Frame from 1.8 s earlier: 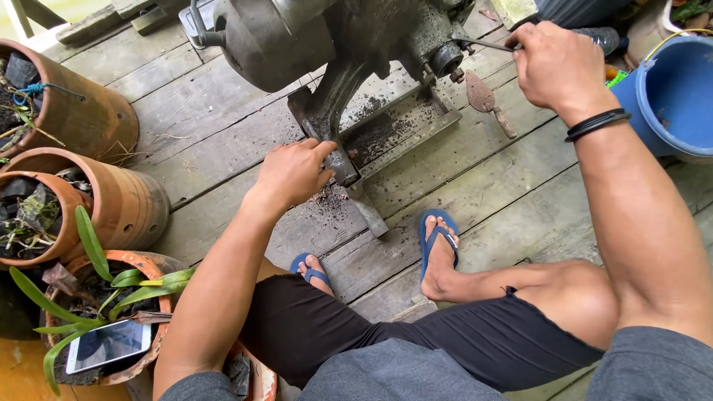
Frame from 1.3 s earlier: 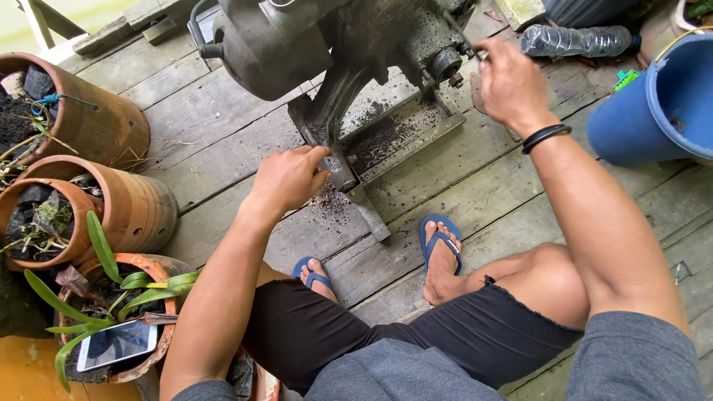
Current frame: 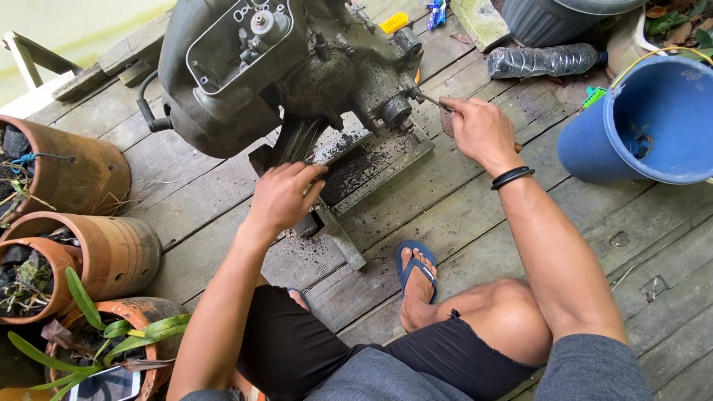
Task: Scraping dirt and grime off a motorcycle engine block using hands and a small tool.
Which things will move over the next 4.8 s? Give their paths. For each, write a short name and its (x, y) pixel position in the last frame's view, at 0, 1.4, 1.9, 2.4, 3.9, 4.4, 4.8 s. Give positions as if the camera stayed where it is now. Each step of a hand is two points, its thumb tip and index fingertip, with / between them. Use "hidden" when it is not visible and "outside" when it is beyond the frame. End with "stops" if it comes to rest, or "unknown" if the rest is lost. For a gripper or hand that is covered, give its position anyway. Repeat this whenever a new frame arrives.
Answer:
screwdriver with orange-brown handle: (466, 118) (469, 47) (469, 57) (463, 66) (480, 55) (472, 64) (476, 63)
left hand: (323, 183)/(324, 171) (321, 174)/(319, 163) (324, 172)/(321, 161) (330, 168)/(327, 158) stops
right hand: (457, 117)/(444, 106) (438, 58)/(448, 67) (438, 67)/(431, 61) (439, 73)/(440, 79) (441, 56)/(454, 63) (438, 68)/(431, 61) (446, 64)/(442, 60)

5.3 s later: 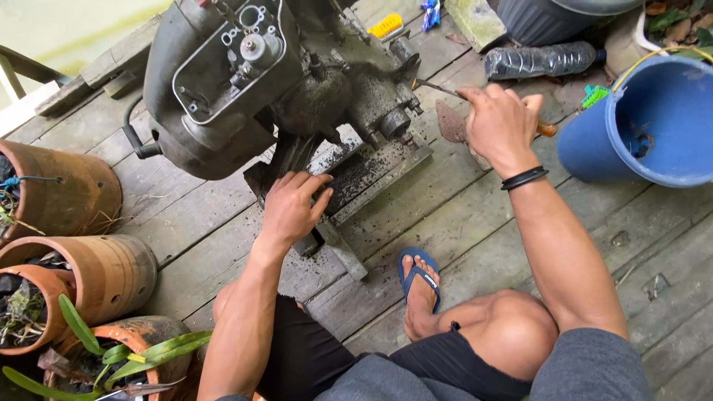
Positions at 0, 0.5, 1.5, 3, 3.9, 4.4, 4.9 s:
screwdriver with orange-brown handle: (485, 105) (479, 123) (459, 138) (417, 173) (357, 206) (347, 181) (345, 193)
left hand: (331, 191)/(330, 180) (330, 192)/(329, 181) (309, 205)/(309, 192) (286, 211)/(283, 206) (239, 215)/(236, 202) stops
right hand: (475, 105)/(463, 97) (458, 119)/(455, 120) (454, 143)/(442, 132) (414, 181)/(411, 167) (355, 210)/(343, 203) (340, 182)/(329, 180) (340, 194)/(319, 196)

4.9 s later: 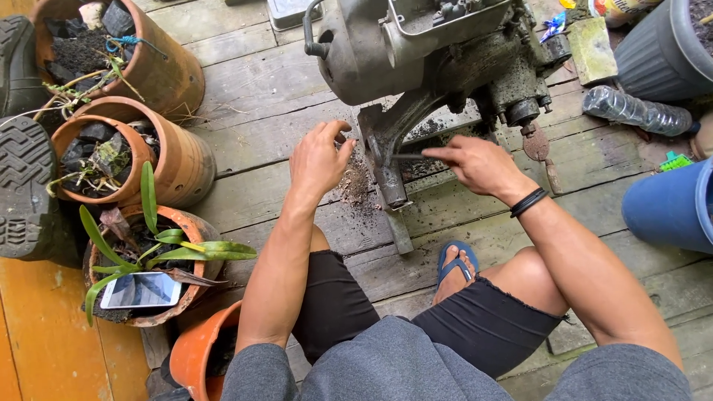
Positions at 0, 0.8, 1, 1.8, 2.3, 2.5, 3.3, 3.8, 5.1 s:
screwdriver with orange-brown handle: (452, 159) (448, 149) (449, 149) (447, 141) (445, 141) (441, 139) (439, 126) (430, 123) (431, 118)
right hand: (448, 158)/(423, 154) (449, 152)/(426, 145) (448, 150)/(426, 146) (438, 143)/(424, 139) (432, 143)/(423, 140) (432, 141)/(420, 136) (426, 126)/(425, 120) (419, 123)/(423, 124) (418, 123)/(421, 127)

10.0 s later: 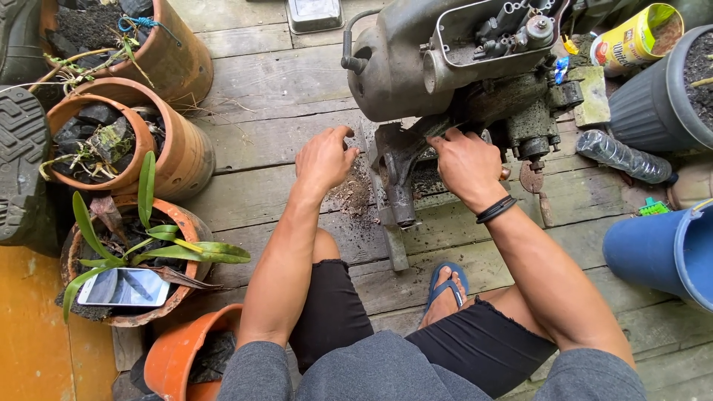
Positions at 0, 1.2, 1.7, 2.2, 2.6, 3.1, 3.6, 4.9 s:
screwdriver with orange-brown handle: (451, 150) (438, 164) (430, 162) (432, 170) (432, 161) (431, 155) (430, 174) (462, 175)
left hand: (354, 153)/(351, 138) (354, 154)/(350, 139) (354, 154)/(350, 138) (354, 153)/(350, 137) (354, 151)/(351, 135) (355, 151)/(351, 138) (350, 153)/(350, 153) (356, 166)/(356, 153)
right hand: (443, 150)/(434, 145) (428, 170)/(429, 165) (423, 163)/(418, 158) (426, 168)/(420, 168) (426, 161)/(420, 159) (419, 161)/(419, 154) (427, 172)/(420, 171) (457, 184)/(454, 177)

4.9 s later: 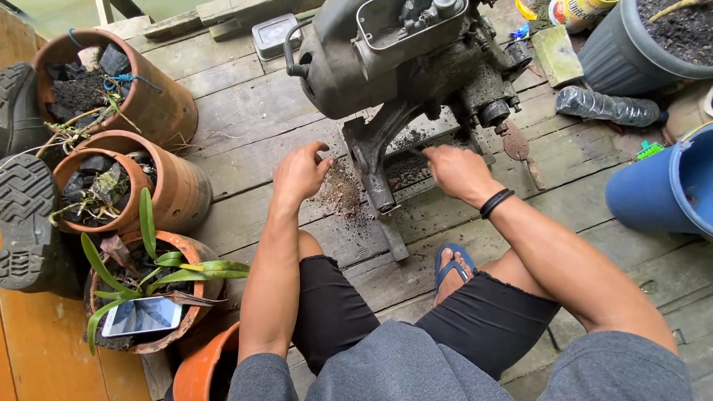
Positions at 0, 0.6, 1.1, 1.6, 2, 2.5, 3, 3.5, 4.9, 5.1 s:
screwdriver with orange-brown handle: (435, 154) (426, 176) (435, 147) (435, 140) (421, 148) (437, 122) (424, 154) (433, 153) (504, 190) (490, 190)
left hand: (330, 164)/(328, 153) (331, 165)/(327, 152) (332, 164)/(328, 152) (330, 165)/(326, 153) (332, 165)/(327, 152) (330, 167)/(329, 154) (340, 159)/(336, 163) (332, 159)/(333, 145) (327, 206)/(329, 188) (337, 198)/(339, 177)
right hand: (431, 162)/(428, 157) (421, 177)/(415, 169) (430, 151)/(428, 148) (430, 142)/(431, 146) (411, 151)/(415, 156) (427, 132)/(430, 132) (414, 155)/(415, 157) (424, 153)/(421, 149) (499, 190)/(493, 185) (481, 186)/(476, 178)

